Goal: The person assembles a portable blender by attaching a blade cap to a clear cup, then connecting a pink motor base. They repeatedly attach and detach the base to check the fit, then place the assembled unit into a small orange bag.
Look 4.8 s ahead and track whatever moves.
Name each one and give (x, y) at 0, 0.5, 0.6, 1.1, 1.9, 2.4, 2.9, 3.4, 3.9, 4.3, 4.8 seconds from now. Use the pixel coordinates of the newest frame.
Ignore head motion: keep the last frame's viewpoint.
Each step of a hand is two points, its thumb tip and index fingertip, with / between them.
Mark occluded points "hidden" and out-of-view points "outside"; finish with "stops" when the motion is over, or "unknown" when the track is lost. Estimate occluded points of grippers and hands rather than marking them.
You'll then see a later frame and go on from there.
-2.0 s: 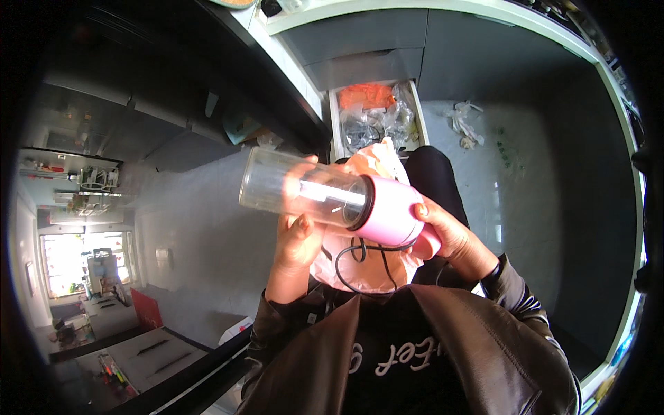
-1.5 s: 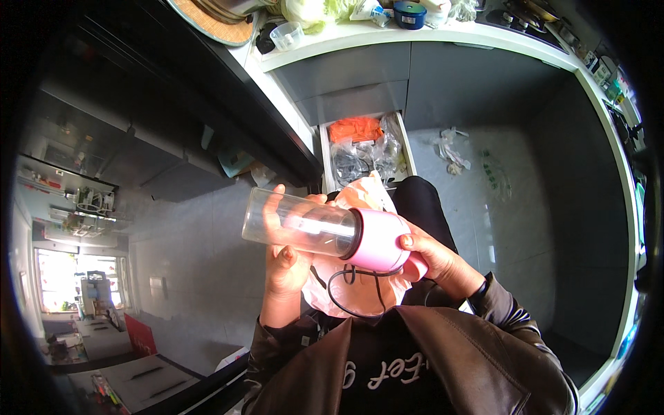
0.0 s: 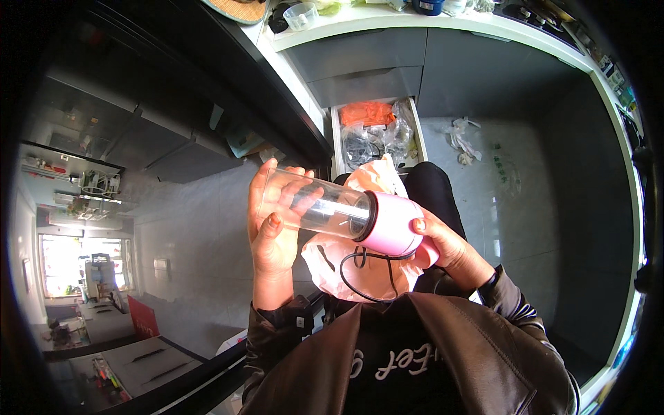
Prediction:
clear blender cup with black blade cap: (316, 204) (316, 202) (317, 202) (316, 202) (318, 205) (317, 205) (319, 203) (317, 202) (316, 195) (278, 207) (292, 214)
left hand: (275, 219)/(272, 157) (280, 214)/(271, 157) (281, 212)/(272, 157) (281, 210)/(273, 160) (277, 206)/(278, 166) (281, 206)/(275, 168) (279, 204)/(275, 164) (281, 196)/(274, 167) (288, 201)/(293, 172) (236, 195)/(268, 186) (246, 193)/(288, 186)
right hand: (415, 220)/(382, 203) (416, 222)/(382, 203) (416, 222)/(383, 203) (411, 221)/(382, 204) (404, 220)/(380, 208) (403, 218)/(380, 206) (407, 221)/(382, 206) (394, 239)/(384, 200) (405, 233)/(389, 193) (422, 235)/(400, 187) (424, 238)/(400, 189)

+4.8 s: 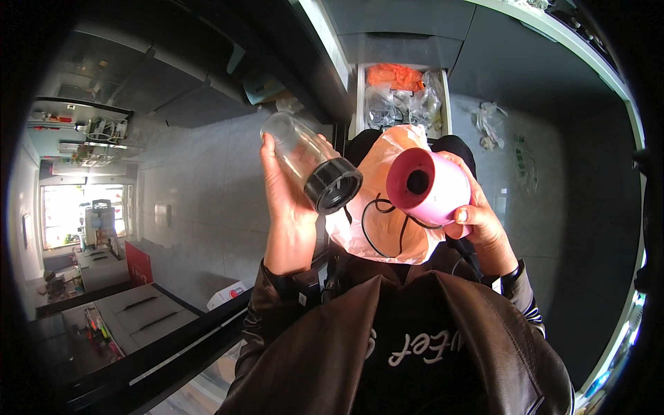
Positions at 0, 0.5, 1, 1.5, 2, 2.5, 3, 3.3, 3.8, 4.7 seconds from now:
clear blender cup with black blade cap: (310, 163) (322, 205) (346, 210) (369, 205) (367, 203) (373, 201) (360, 217) (367, 216) (363, 206) (430, 153)
pink blender motor base with cord: (430, 187) (452, 171) (448, 179) (436, 203) (412, 214) (420, 206) (414, 204) (414, 200) (412, 191) hidden
small pale orange plastic bag: (380, 202) (380, 202) (380, 202) (380, 202) (380, 202) (380, 202) (380, 202) (440, 178) (437, 175) (412, 197)
left hand: (261, 134)/(309, 132) (293, 167)/(322, 163) (321, 168)/(352, 169) (334, 151)/(387, 159) (338, 156)/(382, 165) (344, 157)/(383, 157) (317, 178)/(371, 162) (326, 176)/(380, 164) (322, 158)/(372, 153) (343, 139)/(378, 137)
right hand: (458, 212)/(434, 155) (476, 200)/(458, 141) (461, 220)/(459, 143) (444, 229)/(444, 175) (413, 217)/(418, 203) (414, 204)/(422, 191) (415, 196)/(414, 182) (411, 189)/(409, 184) (428, 205)/(428, 200) (477, 219)/(450, 128)

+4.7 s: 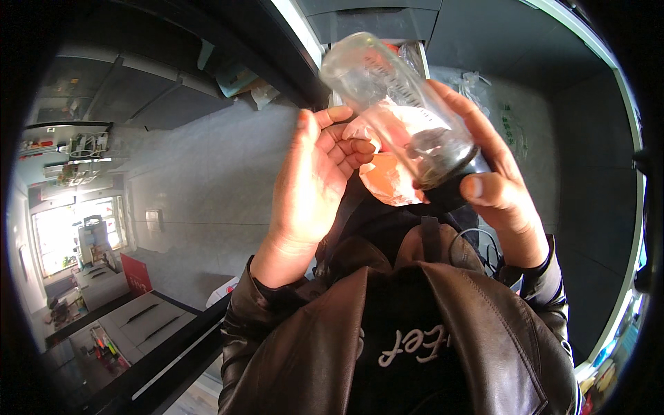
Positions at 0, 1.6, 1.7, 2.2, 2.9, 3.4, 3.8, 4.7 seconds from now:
clear blender cup with black blade cap: (405, 116) (478, 210) (472, 207) (426, 176) (391, 165) (383, 157) (379, 157) (415, 150)
pink blender motor base with cord: hidden (416, 174) (413, 173) (413, 187) (411, 182) (412, 179) (408, 189) (408, 175)
small pale orange plastic bag: (389, 168) (441, 162) (441, 163) (435, 160) (423, 164) (421, 165) (417, 166) (425, 165)
left hand: (306, 112)/(348, 108) (398, 209)/(400, 136) (400, 214)/(402, 137) (409, 225)/(410, 146) (387, 216)/(391, 144) (373, 209)/(373, 181) (371, 210)/(378, 163) (393, 202)/(395, 125)
right hand: (466, 185)/(426, 89) (539, 235)/(485, 181) (535, 230)/(481, 183) (426, 151)/(410, 140) (402, 170)/(397, 154) (404, 170)/(402, 155) (382, 157)/(382, 134) (430, 145)/(425, 144)

